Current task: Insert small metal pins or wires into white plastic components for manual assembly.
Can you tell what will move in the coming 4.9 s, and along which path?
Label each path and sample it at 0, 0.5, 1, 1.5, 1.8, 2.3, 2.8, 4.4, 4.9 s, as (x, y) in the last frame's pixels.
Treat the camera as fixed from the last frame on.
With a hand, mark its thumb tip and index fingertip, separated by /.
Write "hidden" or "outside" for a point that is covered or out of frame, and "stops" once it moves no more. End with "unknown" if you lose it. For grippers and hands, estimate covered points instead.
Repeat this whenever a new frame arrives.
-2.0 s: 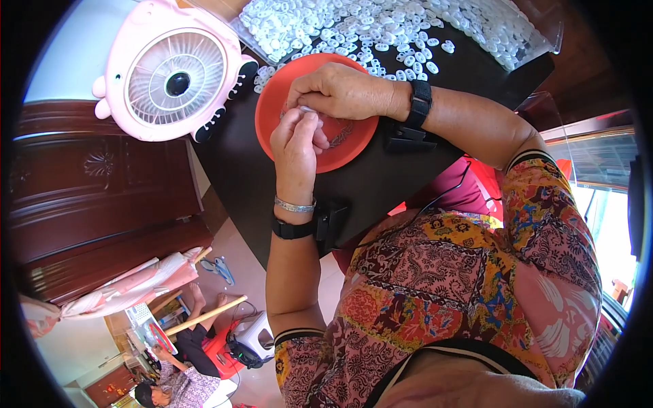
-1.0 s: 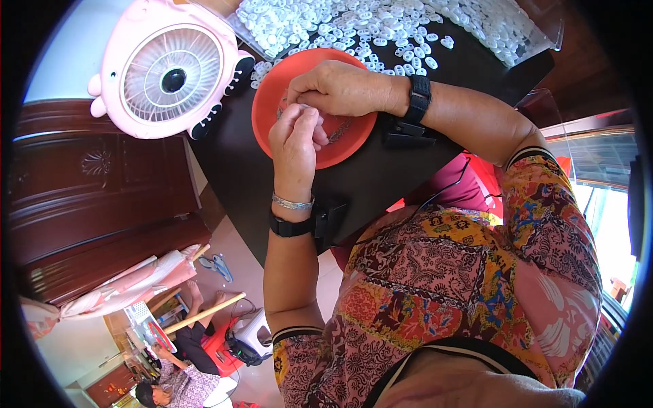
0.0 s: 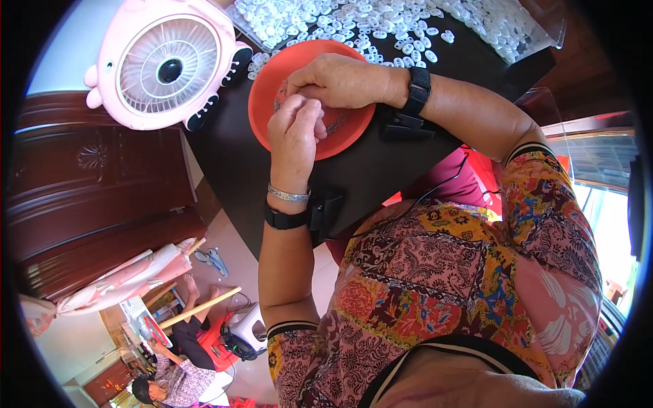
white oval plastic piece: hidden hidden (324, 114) (324, 114) (324, 114) hidden hidden (291, 101) (285, 100)
white oval plastic piece: hidden hidden (330, 124) (330, 124) (330, 124) (330, 124) (330, 124) (330, 124) (314, 107)
left hand: (312, 100)/(322, 112) (318, 102)/(326, 113) (254, 103)/(269, 107) (252, 107)/(266, 110) (250, 106)/(264, 110) (259, 107)/(273, 109) (264, 106)/(278, 111) (296, 106)/(308, 112) (291, 105)/(301, 111)
right hand: (302, 96)/(295, 99) (304, 98)/(299, 99) (302, 100)/(292, 98) (328, 129)/(320, 123) (316, 98)/(310, 92) (327, 116)/(323, 109) (338, 128)/(333, 120) (302, 99)/(306, 98) (345, 111)/(336, 99)

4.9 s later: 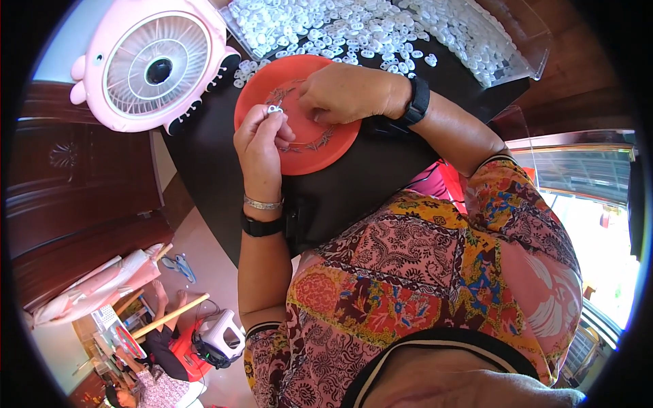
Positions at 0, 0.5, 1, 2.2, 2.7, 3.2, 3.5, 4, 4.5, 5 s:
white oval plastic piece: (300, 117) (287, 100) (277, 105) (278, 107) (279, 91) (276, 97) (276, 98) (274, 106) (280, 121) (281, 118)
left hand: (276, 113)/(285, 120) (273, 116)/(286, 119) (260, 116)/(277, 118) (262, 118)/(277, 120) (271, 116)/(280, 123) (271, 117)/(281, 121) (273, 116)/(284, 122) (272, 115)/(284, 124) (267, 116)/(284, 124) (262, 117)/(281, 119)
right hand: (323, 121)/(315, 109) (287, 99)/(277, 96) (282, 110)/(270, 103) (284, 107)/(280, 103) (284, 90)/(279, 89) (281, 102)/(276, 97) (281, 103)/(276, 97) (282, 110)/(275, 106) (281, 115)/(275, 111) (283, 133)/(269, 113)

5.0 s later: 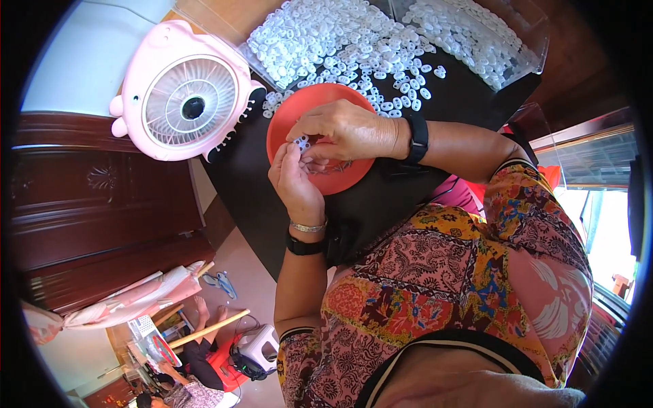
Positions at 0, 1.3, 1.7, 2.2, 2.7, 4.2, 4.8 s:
left hand: (290, 144)/(307, 144) (288, 148)/(304, 142) (286, 139)/(304, 138) (279, 127)/(293, 131) (269, 125)/(280, 129) (285, 222)/(267, 214) (307, 188)/(290, 169)
right hand: (309, 157)/(295, 140) (308, 159)/(301, 148) (308, 150)/(305, 138) outside (374, 109)/(372, 96) (314, 50)/(301, 37) (342, 95)/(325, 85)

